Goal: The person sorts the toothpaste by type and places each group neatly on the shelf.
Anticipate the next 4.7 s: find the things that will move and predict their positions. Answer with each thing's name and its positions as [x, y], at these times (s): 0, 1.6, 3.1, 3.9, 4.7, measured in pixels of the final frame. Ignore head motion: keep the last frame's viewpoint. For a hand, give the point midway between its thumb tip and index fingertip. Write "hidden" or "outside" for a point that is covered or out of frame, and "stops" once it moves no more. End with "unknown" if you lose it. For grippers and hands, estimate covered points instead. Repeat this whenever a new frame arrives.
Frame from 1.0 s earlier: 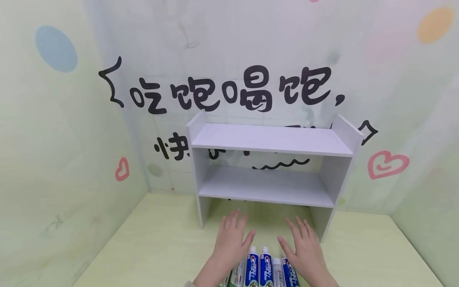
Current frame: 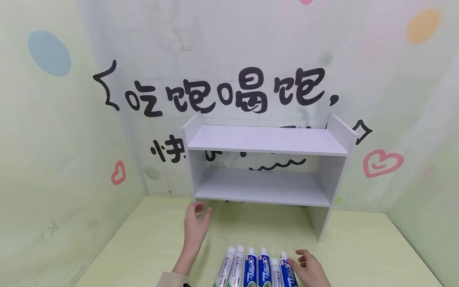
blue and green Crest toothpaste tube: [289, 274] hidden hidden [299, 226] [303, 167]
left hand: [200, 205] [190, 197] [191, 201] stops

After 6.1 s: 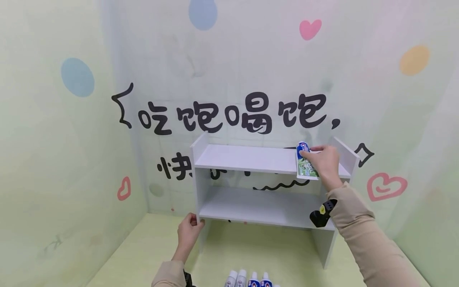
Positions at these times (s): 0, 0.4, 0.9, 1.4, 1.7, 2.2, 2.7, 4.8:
right hand: [297, 152] [298, 150] [302, 152] [302, 163] [297, 177] [286, 226] [277, 258] outside

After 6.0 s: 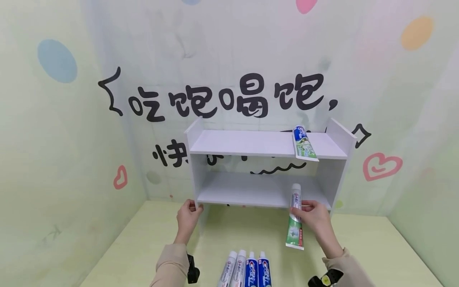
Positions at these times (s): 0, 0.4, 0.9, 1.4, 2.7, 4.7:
silver and green toothpaste tube: [296, 218] [295, 206] [296, 200] [298, 196] stops
right hand: [288, 206] [287, 195] [288, 189] [289, 187] [279, 196] unknown

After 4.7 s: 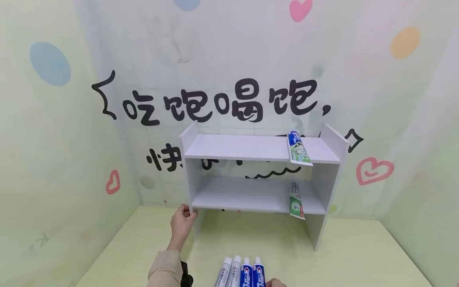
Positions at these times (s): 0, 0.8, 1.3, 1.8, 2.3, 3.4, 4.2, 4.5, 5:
blue and green Crest toothpaste tube: hidden [259, 268] [262, 258] [260, 242] [259, 213] [258, 149] [257, 142] stops

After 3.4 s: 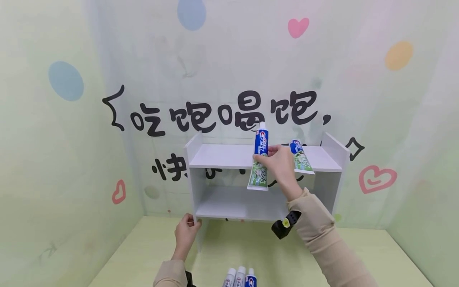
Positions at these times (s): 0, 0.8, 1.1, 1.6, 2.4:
right hand: [253, 152] [253, 146] [255, 147] [257, 145] [260, 196]

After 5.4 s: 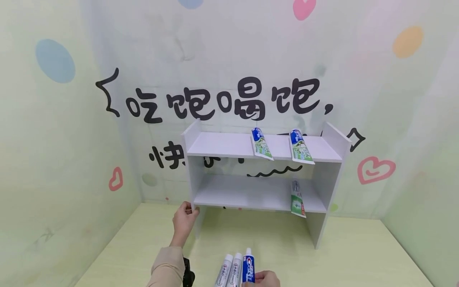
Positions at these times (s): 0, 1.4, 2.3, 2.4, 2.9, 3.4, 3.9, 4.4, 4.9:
blue and green Crest toothpaste tube: hidden [231, 212] [224, 165] [223, 159] [222, 146] [219, 140] [219, 143] stops

